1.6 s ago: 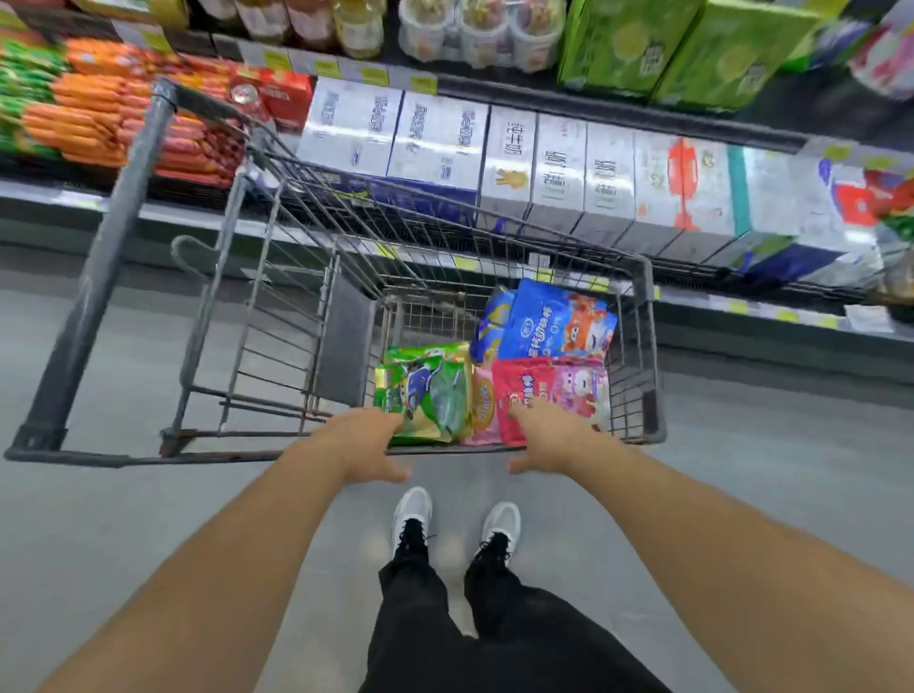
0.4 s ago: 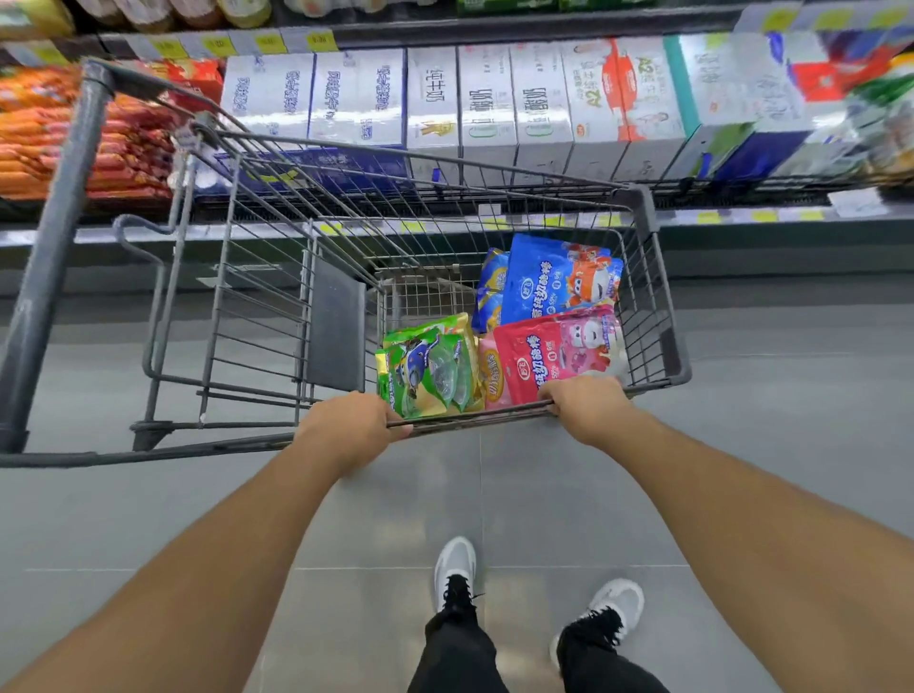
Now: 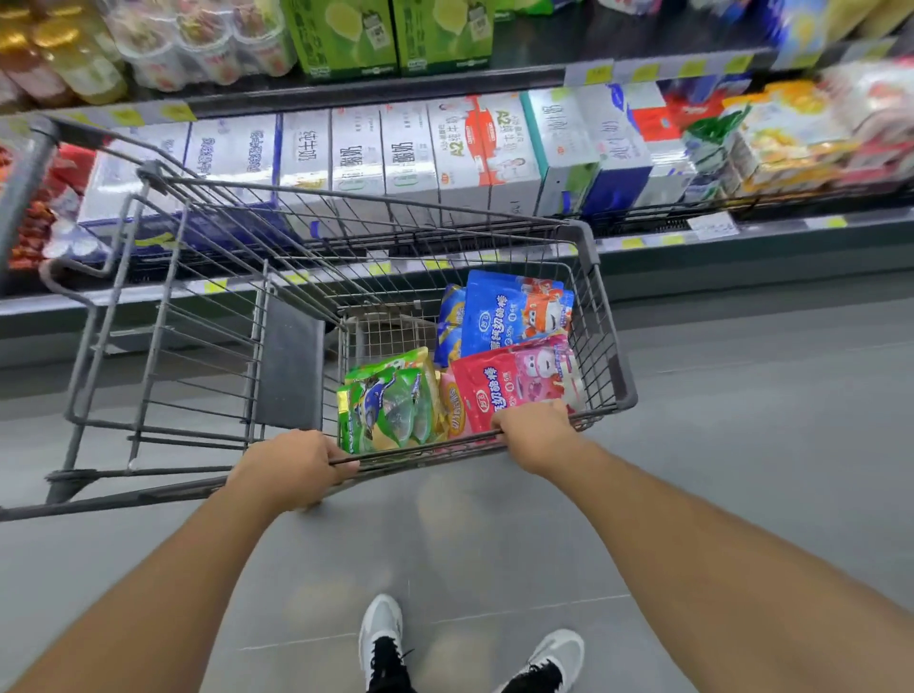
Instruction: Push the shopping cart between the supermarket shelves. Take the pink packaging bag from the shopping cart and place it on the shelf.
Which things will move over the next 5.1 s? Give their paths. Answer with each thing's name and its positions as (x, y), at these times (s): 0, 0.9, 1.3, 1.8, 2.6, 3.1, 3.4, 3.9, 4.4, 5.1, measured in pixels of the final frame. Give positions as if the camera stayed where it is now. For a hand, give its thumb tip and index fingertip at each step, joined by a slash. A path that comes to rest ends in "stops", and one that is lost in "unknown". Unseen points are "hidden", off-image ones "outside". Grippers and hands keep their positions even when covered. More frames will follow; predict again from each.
gray metal shopping cart: (350, 326) (550, 302) (583, 302) (590, 301) stops
pink cheese stick bag: (518, 381) (518, 381) (518, 381) (518, 381) (738, 326) (678, 299) (663, 294) (676, 270) (706, 80) (673, 79)
pink cheese stick bag: hidden hidden hidden hidden hidden (760, 317) (737, 346) (714, 258) outside outside
left hand: (359, 459)/(344, 475) (643, 414)/(627, 436) (683, 406)/(680, 431) (711, 313)/(667, 316) (735, 316)/(709, 336) (689, 287)/(672, 306) (670, 280)/(656, 296) (709, 242)/(650, 270) (758, 24)/(701, 40) (718, 27)/(665, 33)
right hand: (521, 431)/(502, 431) (766, 384)/(740, 389) (814, 380)/(779, 376) (837, 285)/(812, 286) (740, 321)/(752, 301) (702, 283)/(718, 289) (762, 337)/(738, 325) (739, 249)/(728, 253) (717, 32)/(714, 16) outside

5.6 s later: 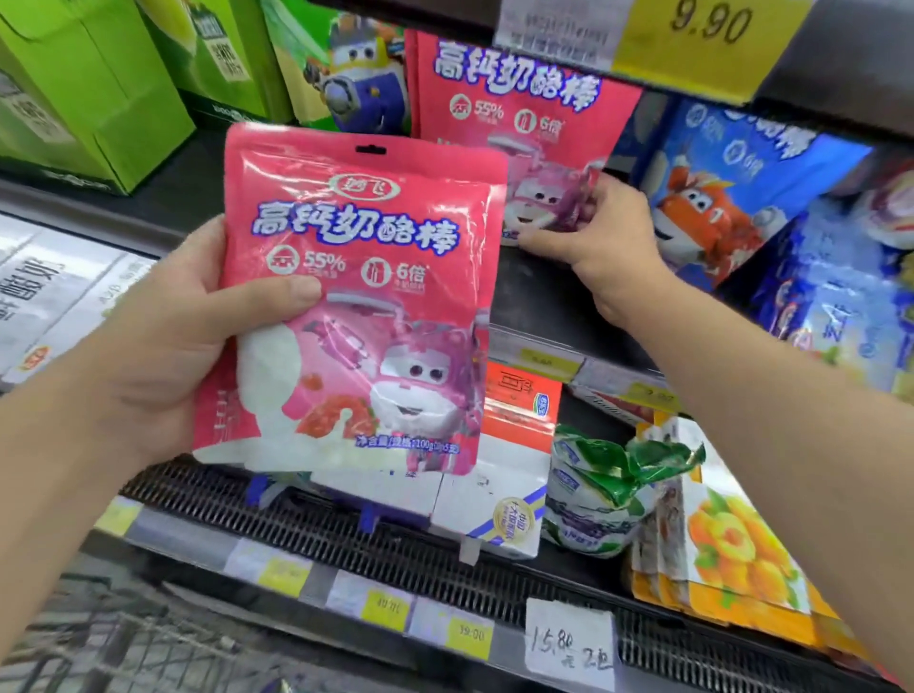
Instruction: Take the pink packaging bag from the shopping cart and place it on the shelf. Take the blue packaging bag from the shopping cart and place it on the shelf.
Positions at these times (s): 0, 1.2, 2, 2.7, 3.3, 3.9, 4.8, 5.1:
pink cheese stick bag: (357, 300) (488, 163) (487, 186) stops
blue cheese stick bag: hidden hidden outside outside outside outside outside (104, 425)
blue cheese stick bag: hidden hidden hidden outside outside outside hidden (274, 605)
left hand: (311, 300)/(317, 230) (446, 261)/(393, 184) outside outside outside outside unknown
right hand: (519, 246)/(541, 196) (506, 280)/(544, 212) outside outside outside outside outside (358, 494)/(327, 438)

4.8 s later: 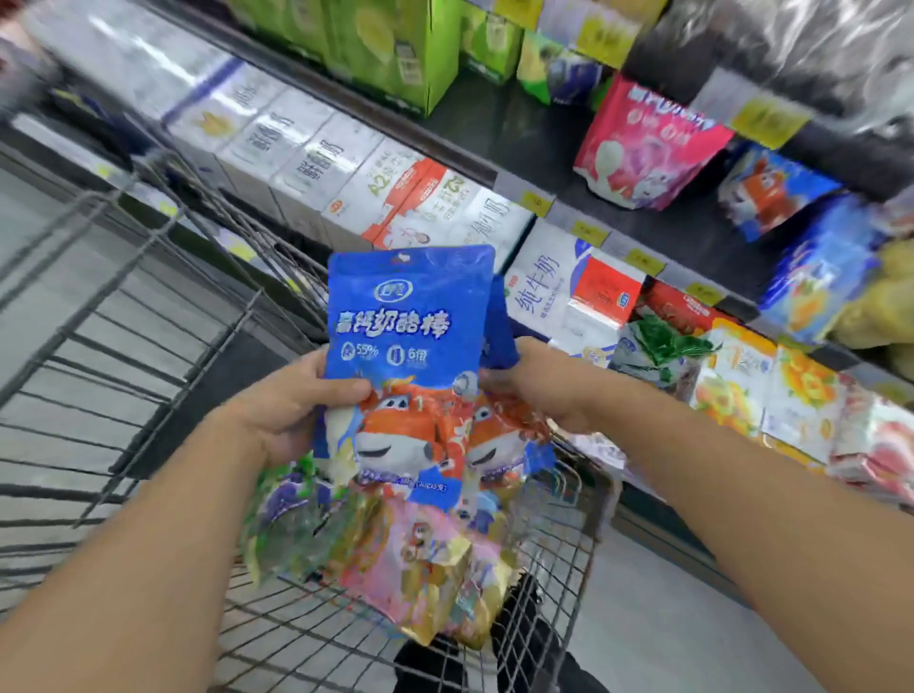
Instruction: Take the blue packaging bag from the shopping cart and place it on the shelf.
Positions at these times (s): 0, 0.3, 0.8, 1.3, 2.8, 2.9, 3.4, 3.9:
blue cheese stick bag: (404, 372) (469, 233) (602, 284) (627, 275) (757, 184) (760, 184) (747, 203) (747, 203)
blue cheese stick bag: (507, 414) (609, 262) (766, 245) (770, 194) hidden hidden hidden hidden
left hand: (368, 410)/(396, 363) (470, 271)/(467, 232) (625, 306)/(599, 272) (635, 312)/(630, 262) (741, 256)/(710, 192) (732, 255)/(699, 193) (720, 251)/(684, 199) (487, 330)/(483, 356)
right hand: (472, 377)/(475, 384) (598, 264)/(583, 248) (781, 237)/(779, 237) (795, 184)/(807, 183) (780, 244)/(813, 235) (774, 246)/(810, 237) (794, 260)/(845, 237) (466, 409)/(481, 411)

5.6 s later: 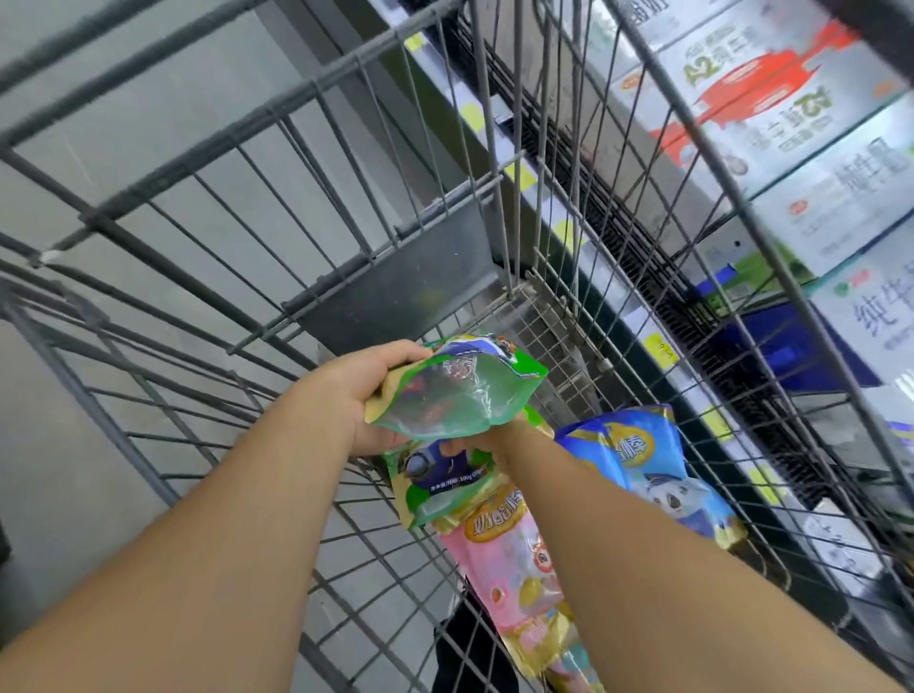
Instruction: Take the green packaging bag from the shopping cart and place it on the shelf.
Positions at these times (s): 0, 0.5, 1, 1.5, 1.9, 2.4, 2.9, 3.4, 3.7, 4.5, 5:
green cheese stick bag: (457, 386) (409, 406) (783, 107) outside outside outside outside outside outside outside outside
green cheese stick bag: hidden (544, 466) outside outside outside outside outside outside outside hidden hidden
left hand: (441, 364)/(445, 377) (428, 347)/(417, 366) (615, 67)/(615, 29) outside outside outside outside outside outside outside outside

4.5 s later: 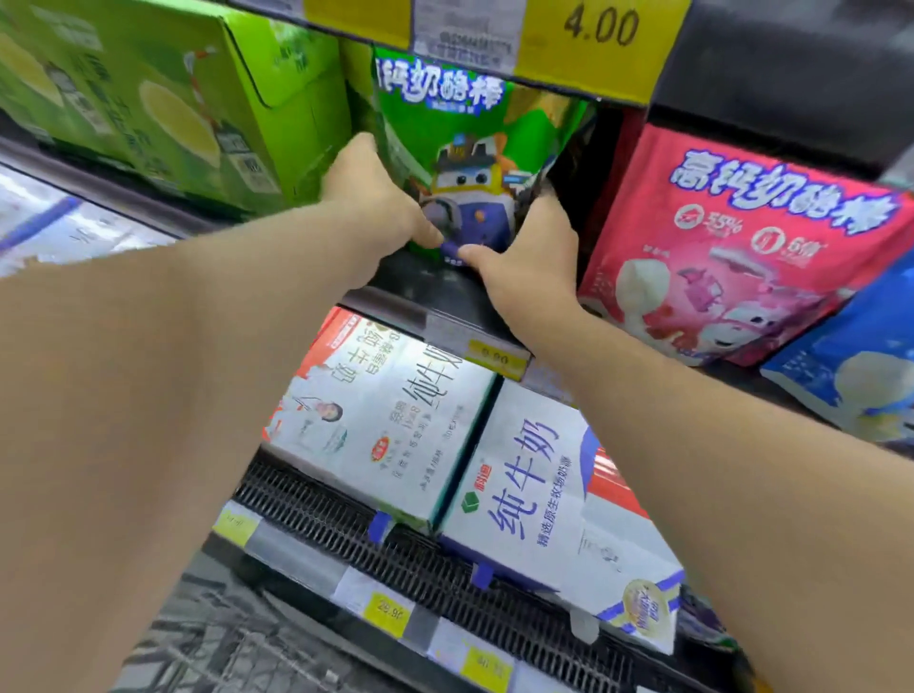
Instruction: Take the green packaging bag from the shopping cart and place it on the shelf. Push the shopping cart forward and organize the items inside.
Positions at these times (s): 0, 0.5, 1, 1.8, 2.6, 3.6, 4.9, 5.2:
pink cheese stick bag: (735, 250) (735, 250) (735, 250) (743, 255) (694, 261) stops
blue cheese stick bag: (860, 357) (860, 357) (860, 357) (860, 357) outside outside stops
green cheese stick bag: (464, 157) (455, 153) (455, 154) (448, 179) stops
left hand: (468, 246)/(396, 178) (439, 249)/(379, 185) (441, 255)/(376, 193) (700, 306)/(609, 250) (904, 393)/(829, 288) (466, 251)/(339, 193) unknown
right hand: (458, 245)/(507, 197) (461, 257)/(502, 211) (456, 257)/(499, 213) (701, 331)/(776, 313) outside (483, 289)/(541, 221) outside unknown

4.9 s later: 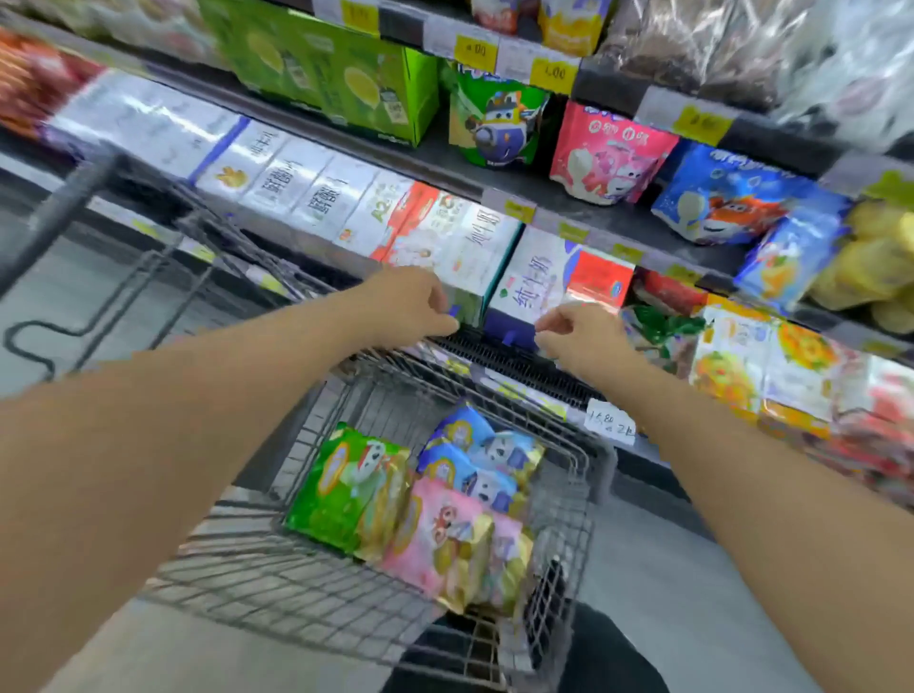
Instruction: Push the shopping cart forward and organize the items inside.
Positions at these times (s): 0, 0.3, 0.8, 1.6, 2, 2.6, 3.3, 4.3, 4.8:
gray metal shopping cart: (314, 421) (314, 421) (314, 421) (362, 391) (359, 396) (429, 438) (541, 494) (740, 591) (821, 628)
left hand: (458, 319)/(441, 313) (410, 459)/(393, 434) outside/(264, 649) (175, 619)/(185, 586) (202, 609)/(195, 605) outside outside outside outside
right hand: (541, 339)/(537, 335) (539, 467)/(535, 460) outside (369, 692)/(369, 647) outside/(384, 643) outside outside outside outside

